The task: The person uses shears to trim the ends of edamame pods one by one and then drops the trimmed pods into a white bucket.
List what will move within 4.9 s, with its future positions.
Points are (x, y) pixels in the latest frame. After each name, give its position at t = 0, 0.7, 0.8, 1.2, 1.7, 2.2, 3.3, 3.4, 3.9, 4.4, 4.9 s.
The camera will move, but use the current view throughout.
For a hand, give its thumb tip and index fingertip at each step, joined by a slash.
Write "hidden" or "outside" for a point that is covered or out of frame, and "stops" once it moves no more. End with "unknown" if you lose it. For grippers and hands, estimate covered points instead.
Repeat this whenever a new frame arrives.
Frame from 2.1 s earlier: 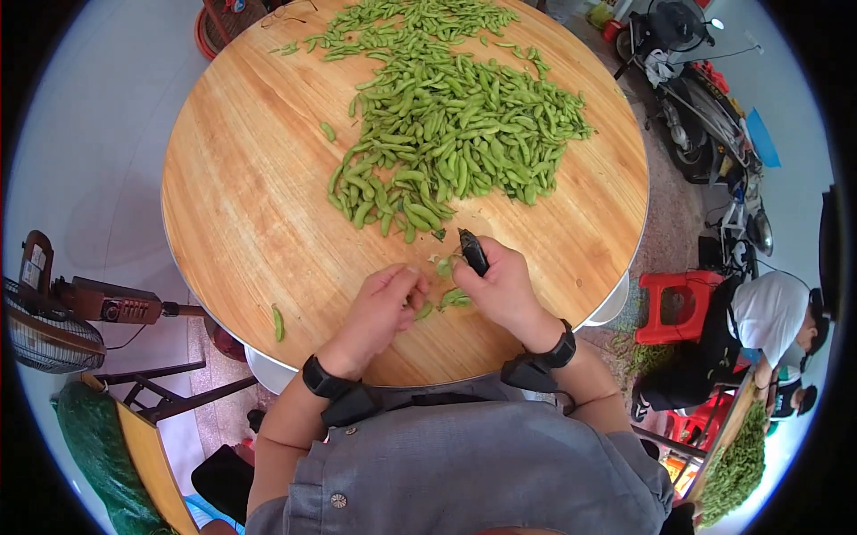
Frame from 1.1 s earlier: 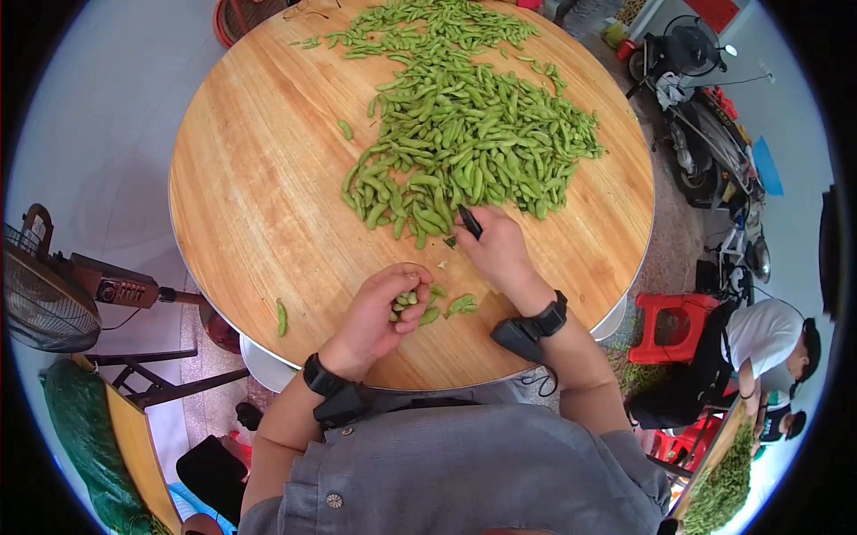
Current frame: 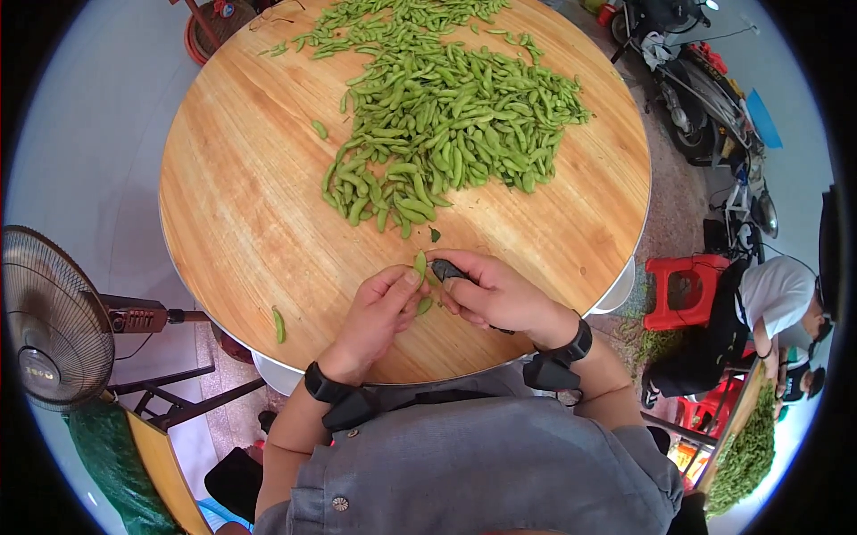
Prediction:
black-handled cutting tool: (458, 281) (468, 282) (468, 281) (461, 286) (463, 293) (474, 282) (456, 259) (455, 258) (464, 263) (461, 270) (459, 260)
green edamame pod: (419, 267) (423, 269) (423, 269) (422, 268) (423, 273) (426, 283) (430, 294) (431, 293) (425, 278) stops
left hand: (412, 272)/(423, 289) (409, 270)/(421, 290) (411, 270)/(422, 291) (416, 275)/(423, 293) (417, 285)/(422, 290) (412, 273)/(426, 298) (428, 271)/(441, 288) (426, 272)/(440, 285) (414, 262)/(429, 280) (418, 263)/(431, 275) (424, 263)/(440, 281)
right hand: (450, 288)/(423, 263) (455, 280)/(426, 255) (455, 279)/(427, 254) (449, 285)/(423, 262) (449, 289)/(418, 263) (449, 268)/(444, 276) (436, 272)/(438, 271) (436, 270)/(439, 267) (444, 255)/(444, 261) (434, 267)/(444, 274) (436, 274)/(434, 267)

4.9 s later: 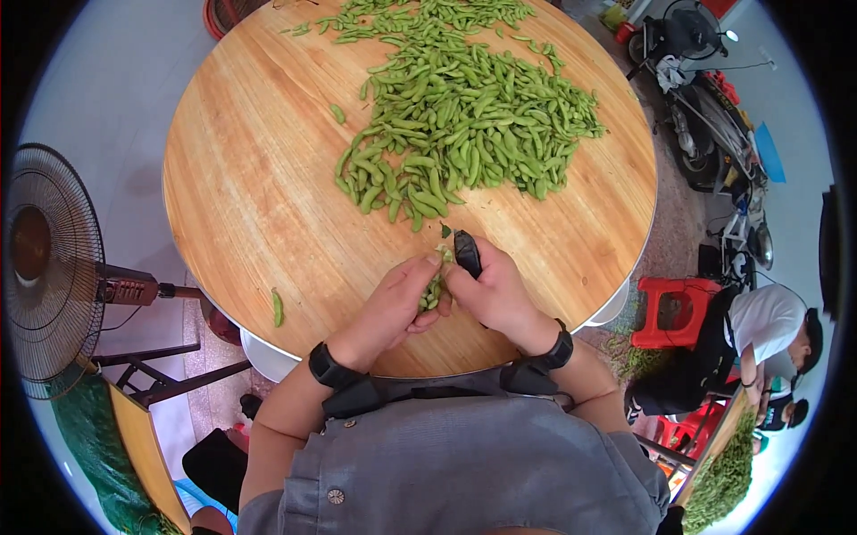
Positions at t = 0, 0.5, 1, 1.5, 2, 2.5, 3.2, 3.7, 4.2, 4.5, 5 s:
black-handled cutting tool: (469, 258) (480, 265) (504, 248) (432, 191) (472, 273) (468, 279) (469, 285) (482, 281) (477, 280) (480, 278) (469, 273)
green edamame pod: (439, 273) (445, 267) (474, 244) (437, 327) stops
green edamame pod: hidden hidden hidden hidden (434, 251) (434, 268) (434, 268) (439, 279) (442, 280) (441, 292) (439, 297)
handful of shelled green beans: (428, 301) (430, 300) (432, 300) (397, 300) (423, 288) (410, 310) (411, 313) (412, 315) (419, 313) stops
left hand: (435, 258)/(448, 277) (440, 271)/(450, 273) (432, 282)/(446, 280) (406, 261)/(410, 282) (432, 253)/(444, 270) (424, 269)/(438, 286) (431, 279)/(436, 286) (425, 273)/(439, 297) (440, 277)/(443, 304) (443, 268)/(448, 300) (439, 264)/(441, 282)
right hand: (445, 270)/(443, 263) (456, 266)/(454, 259) (479, 247)/(480, 248) (422, 198)/(434, 189) (449, 275)/(464, 255) (461, 280)/(440, 257) (461, 290)/(436, 255) (461, 271)/(460, 275) (452, 274)/(462, 286) (455, 272)/(463, 281) (449, 274)/(455, 281)

